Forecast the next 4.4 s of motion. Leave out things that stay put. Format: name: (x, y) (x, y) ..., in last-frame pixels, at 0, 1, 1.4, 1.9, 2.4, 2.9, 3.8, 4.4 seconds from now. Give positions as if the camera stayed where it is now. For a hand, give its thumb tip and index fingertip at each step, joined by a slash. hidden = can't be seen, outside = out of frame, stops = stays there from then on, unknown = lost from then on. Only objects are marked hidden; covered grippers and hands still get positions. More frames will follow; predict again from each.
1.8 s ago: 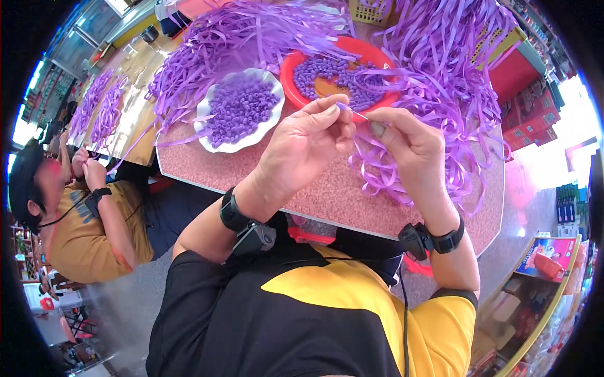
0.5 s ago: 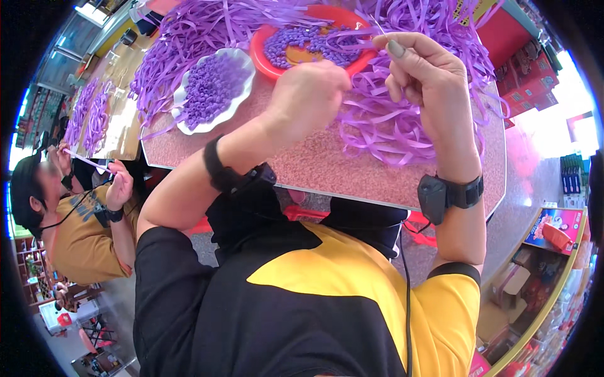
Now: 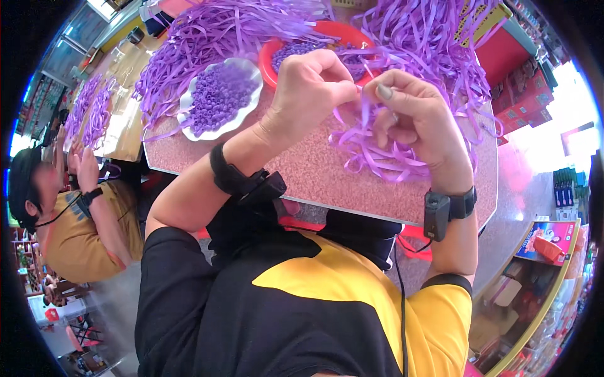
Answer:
thin metal needle: (369, 73) (372, 62) (443, 53) (390, 73) (341, 97) (359, 82) (356, 94) (356, 94)
purple ribbon strand: (364, 106) (360, 93) (399, 104) (385, 81) (344, 80) (332, 122) (327, 140) (327, 140)
left hand: (350, 89)/(347, 86) (350, 75)/(352, 68) (371, 97)/(375, 106) (339, 83)/(345, 69) (325, 67)/(343, 70) (332, 82)/(344, 88) (330, 90)/(341, 95) (329, 91)/(339, 94)
right hand: (385, 83)/(373, 89) (385, 80)/(373, 85) (440, 66)/(430, 60) (397, 89)/(396, 78) (354, 116)/(349, 104) (383, 91)/(373, 81) (382, 99)/(369, 89) (381, 99)/(370, 88)

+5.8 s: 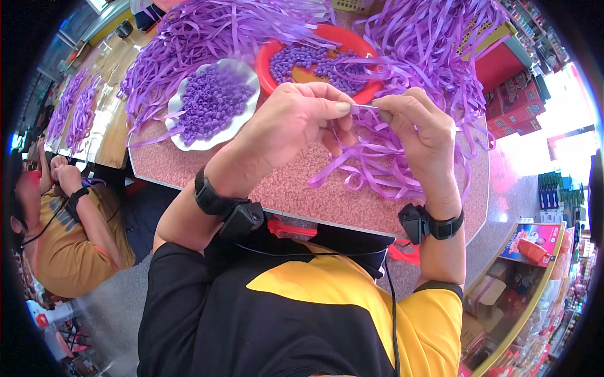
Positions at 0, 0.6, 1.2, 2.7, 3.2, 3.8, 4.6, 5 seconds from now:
thin metal needle: (367, 107) (367, 105) (366, 106) (356, 111) (372, 112) (379, 115) (387, 118) hidden
purple ribbon strand: (337, 156) (338, 156) (336, 156) (314, 150) (322, 149) (328, 165) (331, 163) (415, 96)
left hand: (342, 102)/(354, 108) (342, 101)/(350, 106) (340, 105)/(349, 106) (343, 110)/(342, 111) (346, 123)/(347, 116) (386, 111)/(383, 108) (368, 109)/(367, 120) (352, 107)/(347, 120)
right hand: (394, 113)/(382, 103) (395, 112)/(383, 101) (394, 111)/(383, 103) (379, 120)/(374, 111) (405, 119)/(393, 109) (409, 121)/(398, 112) (415, 125)/(407, 119) (499, 105)/(500, 96)

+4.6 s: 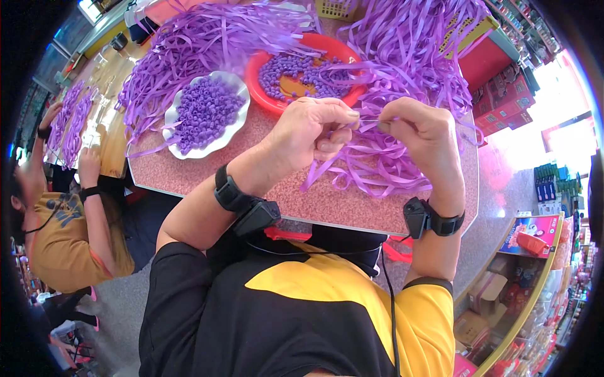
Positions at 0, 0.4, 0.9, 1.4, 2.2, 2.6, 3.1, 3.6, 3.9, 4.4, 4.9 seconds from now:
thin metal needle: (370, 120) hidden hidden hidden hidden hidden hidden (371, 102) (367, 104) (367, 105) (327, 111)
purple ribbon strand: (319, 166) (397, 97) (366, 90) (391, 71) hidden hidden hidden hidden hidden hidden hidden
small purple bead: hidden (325, 127) (342, 89) (370, 30) hidden hidden hidden hidden hidden hidden hidden
left hand: (351, 112)/(350, 123) (335, 112)/(331, 123) (360, 80)/(358, 88) (389, 26)/(393, 37) outside (179, 19)/(182, 16) (261, 81)/(265, 76) (201, 117)/(205, 110) (202, 125)/(203, 117) (204, 127)/(205, 123) (287, 134)/(288, 124)
right hand: (397, 124)/(389, 119) (483, 99)/(483, 90) (425, 85)/(410, 69) (403, 113)/(389, 128) (424, 112)/(419, 107) (430, 95)/(421, 78) (390, 107)/(389, 103) (390, 112)/(382, 102) (385, 114)/(379, 104) (384, 115)/(380, 104) (348, 129)/(339, 118)

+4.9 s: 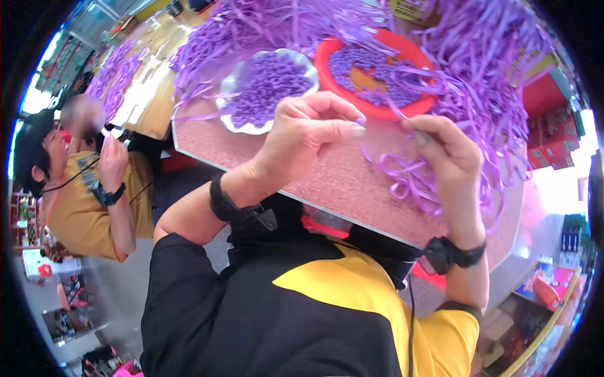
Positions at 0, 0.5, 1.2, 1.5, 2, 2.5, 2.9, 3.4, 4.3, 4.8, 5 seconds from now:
thin metal needle: (400, 115) hidden hidden hidden hidden (414, 126) (412, 129) (412, 130) (399, 137) (372, 148) (377, 139)
small purple bead: (361, 121) (380, 117) (407, 112) (405, 119) (331, 118) (271, 124) (265, 146) (259, 176) (274, 175) (331, 145) (359, 138)
left hand: (356, 130)/(358, 120) (420, 140)/(422, 131) (403, 116)/(408, 109) (407, 126)/(408, 115) (254, 132)/(250, 120) (270, 138)/(265, 121) (276, 136)/(270, 124) (259, 144)/(247, 127) (281, 183)/(267, 169) (322, 143)/(327, 139) (349, 137)/(356, 131)
right hand: (418, 138)/(411, 125) (428, 130)/(428, 123) (427, 132)/(425, 123) (422, 129)/(421, 116) (437, 126)/(431, 118) (427, 136)/(423, 128) (424, 141)/(421, 133) (425, 143)/(421, 134) (417, 148)/(412, 139) (400, 158)/(393, 149) (413, 158)/(399, 141)

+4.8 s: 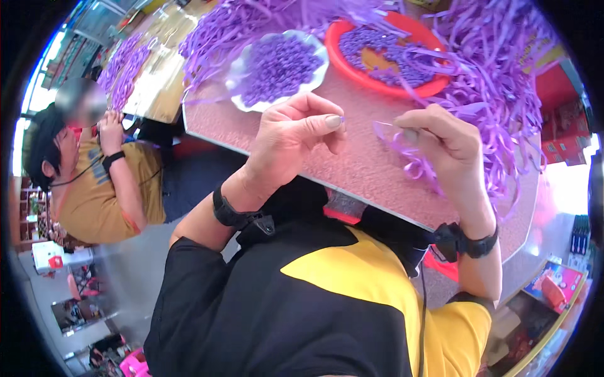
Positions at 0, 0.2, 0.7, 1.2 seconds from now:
small purple bead: (343, 120) (371, 112) (377, 112) hidden
left hand: (333, 117)/(338, 114) (360, 110)/(367, 105) (368, 113)/(376, 104) (390, 119)/(394, 112)
right hand: (413, 134)/(406, 124) (427, 134)/(412, 115) (421, 127)/(413, 114) (464, 98)/(449, 80)

